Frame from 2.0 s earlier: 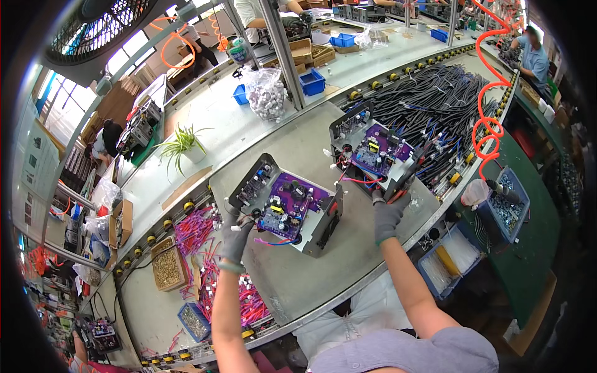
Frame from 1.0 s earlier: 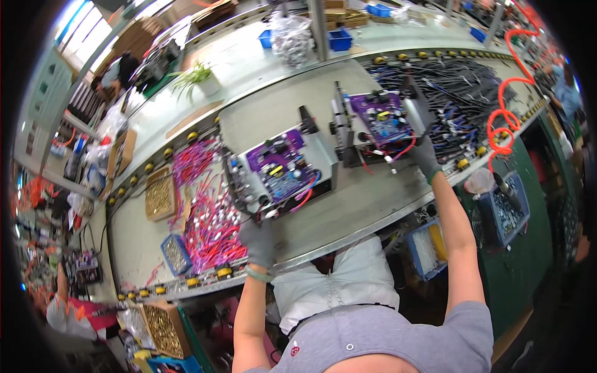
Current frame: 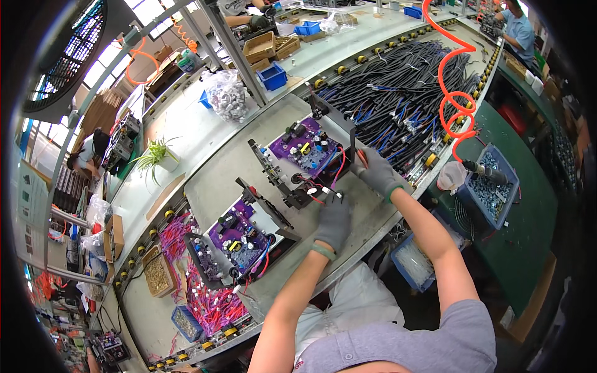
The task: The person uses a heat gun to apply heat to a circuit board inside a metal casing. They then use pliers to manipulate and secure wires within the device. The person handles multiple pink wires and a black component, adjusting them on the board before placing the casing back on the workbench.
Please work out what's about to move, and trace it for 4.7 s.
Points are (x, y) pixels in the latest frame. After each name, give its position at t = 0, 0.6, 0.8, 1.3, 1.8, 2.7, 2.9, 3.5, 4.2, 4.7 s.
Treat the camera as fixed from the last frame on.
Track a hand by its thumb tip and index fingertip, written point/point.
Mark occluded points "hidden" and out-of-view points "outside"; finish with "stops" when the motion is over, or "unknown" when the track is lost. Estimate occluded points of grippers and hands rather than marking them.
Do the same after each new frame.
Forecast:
metal casing with purple circuit board: (239, 239) (239, 239) (239, 239) (239, 239) (239, 239) (239, 239) (251, 233) (249, 232) (252, 237) (254, 236)
pneumatic screwdriver with orange coiled hose: (487, 173) (487, 173) (484, 173) (498, 170) (346, 266) (251, 177) (230, 150) (243, 145) (221, 156) (205, 174)
red-handled cutting pliers: (362, 159) (392, 192) stops
left hand: (349, 211)/(347, 197) (330, 223)/(332, 221) (319, 227)/(326, 224) (318, 247)/(325, 249) (285, 261)/(300, 269) (247, 262)/(242, 249) (245, 244)/(243, 230) stops
right hand: (351, 168)/(362, 155) (437, 187)/(449, 166) (498, 176)/(498, 159) (475, 176)/(484, 163) (341, 284)/(328, 215) (230, 193)/(232, 139) (210, 179)/(216, 145) (217, 176)/(222, 145) (205, 193)/(207, 168) (201, 211)/(197, 193)

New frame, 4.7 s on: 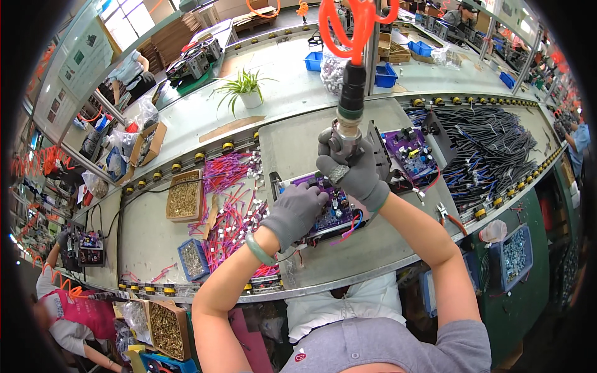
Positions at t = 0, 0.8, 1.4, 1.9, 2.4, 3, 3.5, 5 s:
metal casing with purple circuit board: (326, 205) (253, 216) stops
pneumatic screwdriver with orange coiled hose: (348, 129) (495, 114) (471, 171) (431, 192) (465, 245) (466, 261) (466, 245) (505, 244)
gray conveyor pallet: (350, 194) (350, 194) (345, 192) (311, 200) (306, 197) stops
left hand: (318, 210)/(321, 200) (343, 279)/(344, 273) (373, 247)/(381, 238) (318, 248)/(325, 242) (358, 237)/(369, 236) (358, 229)/(372, 236) (357, 233)/(371, 238) (358, 272)/(363, 266)
right hand: (318, 159)/(322, 140) (469, 112)/(479, 102) (453, 172)/(462, 167) (410, 196)/(417, 183) (455, 258)/(455, 217) (449, 281)/(449, 235) (460, 244)/(461, 212) (497, 243)/(500, 212)

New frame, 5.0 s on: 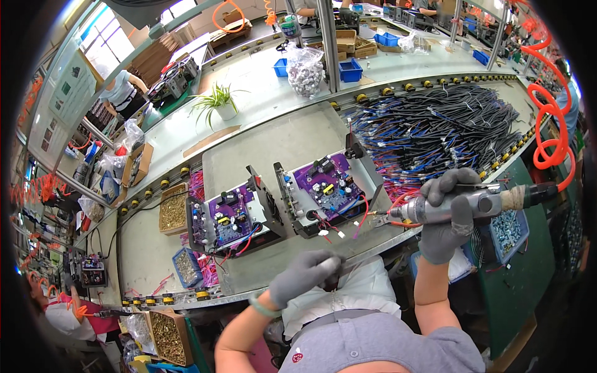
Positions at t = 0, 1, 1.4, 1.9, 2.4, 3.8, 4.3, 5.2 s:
metal casing with purple circuit board: (328, 188) (330, 187) (329, 187) (327, 188) (326, 190) (298, 188) stops
pneumatic screwdriver with orange coiled hose: (474, 204) (454, 157) (420, 122) (390, 104) (365, 109) (385, 231) (404, 236) (368, 224)
left hand: (333, 257)/(339, 252) (318, 198)/(322, 186) (319, 199)/(323, 187) (321, 201)/(325, 189) (321, 201)/(326, 188) (179, 268)/(176, 265) (188, 215)/(185, 209) (167, 249)/(173, 246)
right hand: (461, 203)/(462, 172) (423, 158)/(429, 128) (377, 128)/(389, 105) (350, 119)/(355, 103) (330, 133)/(335, 115) (351, 244)/(357, 224) (370, 242)/(377, 221) (337, 241)/(343, 227)

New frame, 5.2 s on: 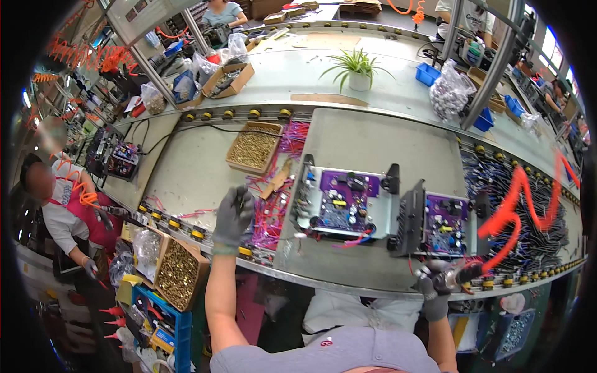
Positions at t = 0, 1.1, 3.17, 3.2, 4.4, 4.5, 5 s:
pneumatic screwdriver with orange coiled hose: (452, 277) (470, 258) (384, 119) (397, 128) (454, 128) (415, 105) (397, 113)
left hand: (234, 187)/(243, 189) (342, 254)/(357, 257) (315, 253)/(324, 250) (314, 254)/(322, 250) (398, 250)/(407, 265) (391, 252)/(399, 262) (370, 247)/(376, 248)
right hand: (421, 277)/(429, 265) (450, 274)/(447, 226) (330, 150)/(337, 126) (337, 159)/(342, 127) (414, 125)/(417, 111) (385, 111)/(388, 103) (363, 132)/(369, 125)

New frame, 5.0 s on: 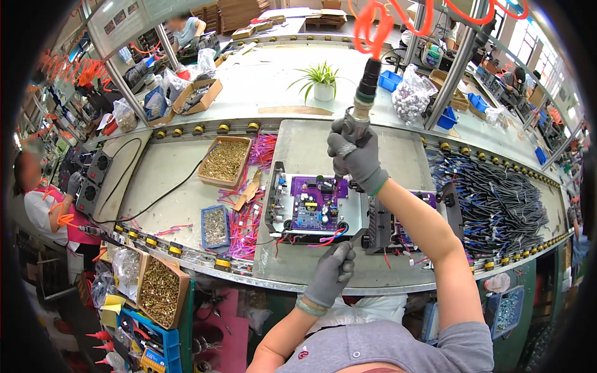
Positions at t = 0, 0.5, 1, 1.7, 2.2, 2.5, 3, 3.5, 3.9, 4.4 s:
pneumatic screwdriver with orange coiled hose: (358, 117) (357, 126) (451, 195) (343, 108) (333, 120) (350, 126) (388, 132) (382, 144) (380, 149) (353, 145)
left hand: (344, 245)/(351, 246) (347, 232)/(357, 242) (340, 224)/(353, 235) (355, 258)/(360, 249) (351, 248)/(359, 252) (345, 251)/(352, 253) (348, 255)/(355, 254) (343, 252)/(351, 257) (345, 254)/(351, 255) (351, 255)/(357, 256)
right hand: (328, 136)/(333, 130) (327, 143)/(333, 132) (429, 222)/(412, 173) (318, 121)/(321, 112) (305, 141)/(309, 131) (317, 149)/(319, 134) (348, 151)/(353, 129) (345, 161)/(350, 144) (346, 167)/(350, 147) (319, 174)/(322, 157)

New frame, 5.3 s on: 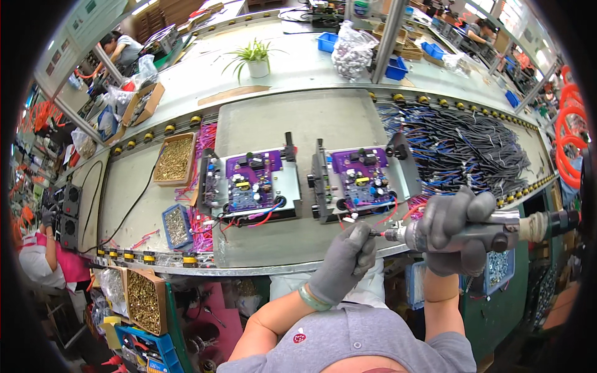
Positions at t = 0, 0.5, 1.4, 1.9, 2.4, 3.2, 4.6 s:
pneumatic screwdriver with orange coiled hose: (485, 230) (495, 227) (484, 158) (410, 94) (396, 93) (399, 89) (491, 253)
left hand: (363, 220)/(367, 242) (361, 211)/(369, 228) (332, 229)/(330, 218) (342, 215)/(336, 191) (344, 214)/(339, 195) (342, 215)/(337, 195) (379, 218)/(388, 229)
right hand: (476, 257)/(475, 209) (464, 240)/(474, 208) (470, 149)/(471, 129) (381, 95)/(386, 86) (363, 99)/(367, 92) (355, 106)/(362, 97) (477, 264)/(486, 225)

